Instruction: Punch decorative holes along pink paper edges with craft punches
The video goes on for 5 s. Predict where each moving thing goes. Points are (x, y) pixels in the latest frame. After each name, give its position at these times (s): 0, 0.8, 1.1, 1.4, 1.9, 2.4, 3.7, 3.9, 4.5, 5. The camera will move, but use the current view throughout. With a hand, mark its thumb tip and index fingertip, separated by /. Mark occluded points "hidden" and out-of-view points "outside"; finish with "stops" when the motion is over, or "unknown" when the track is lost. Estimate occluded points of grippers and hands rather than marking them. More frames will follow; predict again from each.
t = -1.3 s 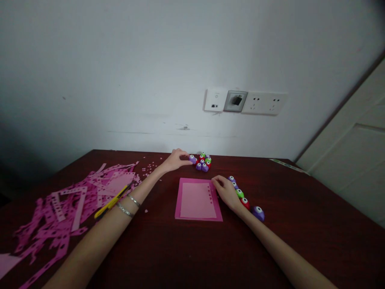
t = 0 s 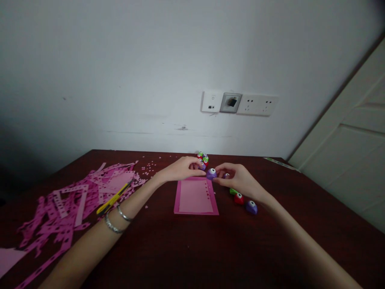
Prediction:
purple craft punch: (211, 173) (218, 191) (217, 192) (218, 191) (217, 191) (217, 191) (217, 195) (217, 195) (212, 199) (212, 199)
light pink paper sheet: (196, 196) (195, 197) (196, 196) (196, 193) (197, 189) (197, 190) (197, 190) (198, 188) (198, 195) (197, 196)
left hand: (203, 174)/(203, 173) (186, 184)/(185, 182) (185, 182)/(184, 182) (186, 178)/(185, 179) (185, 177)/(185, 178) (185, 177)/(185, 177) (185, 178)/(185, 178) (185, 177)/(185, 177) (188, 180)/(187, 180) (195, 202)/(195, 188)
right hand: (214, 180)/(213, 174) (221, 194)/(220, 192) (221, 196)/(218, 193) (222, 194)/(219, 192) (221, 194)/(217, 191) (221, 194)/(217, 191) (221, 198)/(218, 193) (221, 198)/(217, 193) (216, 202)/(213, 197) (216, 202)/(213, 197)

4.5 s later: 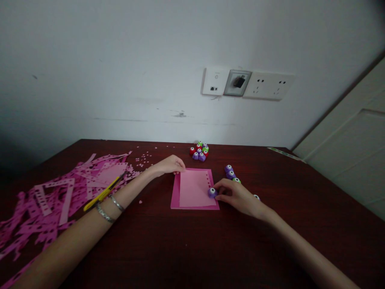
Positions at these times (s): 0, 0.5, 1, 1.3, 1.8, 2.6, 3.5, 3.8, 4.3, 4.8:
purple craft punch: (212, 193) (212, 193) (212, 194) (212, 195) (212, 195) (213, 197) (213, 198) (213, 198) (221, 196) (231, 198)
light pink paper sheet: (196, 188) (196, 189) (196, 189) (196, 189) (196, 189) (196, 189) (195, 192) (194, 192) (194, 194) (192, 195)
left hand: (186, 172)/(185, 173) (193, 197)/(193, 181) (194, 198)/(193, 181) (196, 200)/(193, 181) (204, 178)/(195, 185) (222, 193)/(206, 200) (197, 201)/(196, 184) (194, 204)/(196, 183) (194, 206)/(203, 184) (194, 207)/(203, 184)
right hand: (216, 196)/(213, 191) (216, 197)/(212, 191) (216, 198)/(213, 192) (217, 199)/(213, 192) (215, 187)/(223, 199) (209, 194)/(220, 205) (215, 188)/(225, 194) (219, 204)/(212, 194) (225, 200)/(222, 194) (234, 202)/(228, 193)

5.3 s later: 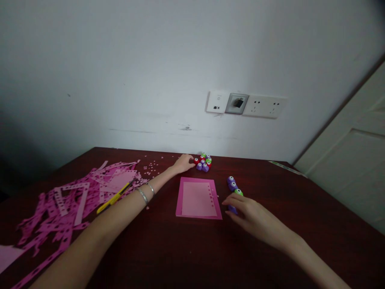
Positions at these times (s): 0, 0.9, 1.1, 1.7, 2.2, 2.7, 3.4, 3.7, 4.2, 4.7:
red craft punch: (196, 161) (196, 154) (198, 166) (207, 195) (210, 201) (216, 200) (224, 198) (223, 199) (221, 201) (221, 202)
light pink paper sheet: (199, 198) (199, 198) (199, 198) (199, 198) (199, 198) (198, 198) (196, 194) (198, 189) stops
left hand: (195, 164)/(195, 162) (195, 158)/(194, 154) (198, 171)/(196, 167) (206, 201)/(208, 195) (210, 208)/(213, 202) (188, 192)/(186, 182) (187, 181)/(186, 182) (187, 177)/(187, 177) stops
right hand: (229, 212)/(222, 209) (234, 205)/(227, 204) (235, 205)/(227, 203) (215, 204)/(211, 193) (213, 210)/(211, 203) (220, 207)/(218, 202) (229, 204)/(227, 200) (228, 204)/(225, 200) (226, 207)/(222, 202) (227, 208)/(222, 202)

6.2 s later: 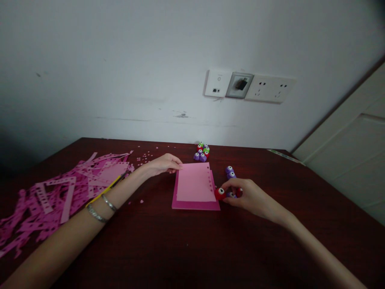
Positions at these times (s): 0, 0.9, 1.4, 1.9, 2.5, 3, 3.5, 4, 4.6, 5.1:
red craft punch: (220, 193) (216, 197) (213, 201) (213, 202) stops
light pink paper sheet: (195, 182) (197, 184) (195, 189) stops
left hand: (183, 169)/(184, 169) (184, 171)/(185, 171) (186, 177)/(184, 173) (194, 202)/(195, 187) (200, 192)/(196, 184) (212, 189)/(203, 196) (221, 202)/(207, 205) (217, 206)/(207, 206) stops
right hand: (225, 198)/(221, 193) (222, 202)/(216, 195) (220, 205)/(212, 197) (221, 206)/(213, 200) (219, 197)/(220, 194) (210, 198)/(225, 213) (214, 204)/(222, 215) (219, 204)/(222, 211) stops

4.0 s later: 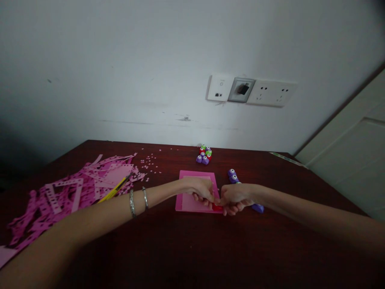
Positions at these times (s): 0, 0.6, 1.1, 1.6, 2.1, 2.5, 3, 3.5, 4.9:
right hand: (222, 207)/(225, 214) (222, 207)/(223, 211) (222, 206)/(225, 213) (220, 206)/(227, 217) (219, 207)/(226, 218) (217, 206)/(225, 218) (214, 203)/(225, 218) (214, 200)/(226, 218) (220, 210)/(219, 204)

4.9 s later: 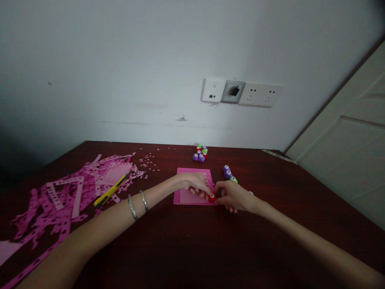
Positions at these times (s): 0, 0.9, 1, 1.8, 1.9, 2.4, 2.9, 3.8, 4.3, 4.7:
red craft punch: (212, 198) (211, 197) (212, 197) (212, 197) (212, 197) (213, 196) (212, 196) (213, 196) (213, 196) (215, 188)
left hand: (216, 198)/(208, 200) (207, 192)/(203, 185) (204, 200)/(201, 187) (199, 202)/(199, 188) (199, 202)/(199, 188) (199, 203)/(199, 188) (199, 202)/(199, 188) (199, 202)/(199, 188) (200, 194)/(199, 184) (194, 173)/(191, 174)
right hand: (215, 202)/(214, 197) (216, 201)/(214, 197) (216, 202)/(213, 196) (216, 201)/(213, 198) (216, 201)/(213, 198) (216, 201)/(214, 196) (216, 201)/(214, 197) (216, 200)/(213, 196) (216, 200)/(214, 196) (214, 193)/(215, 192)

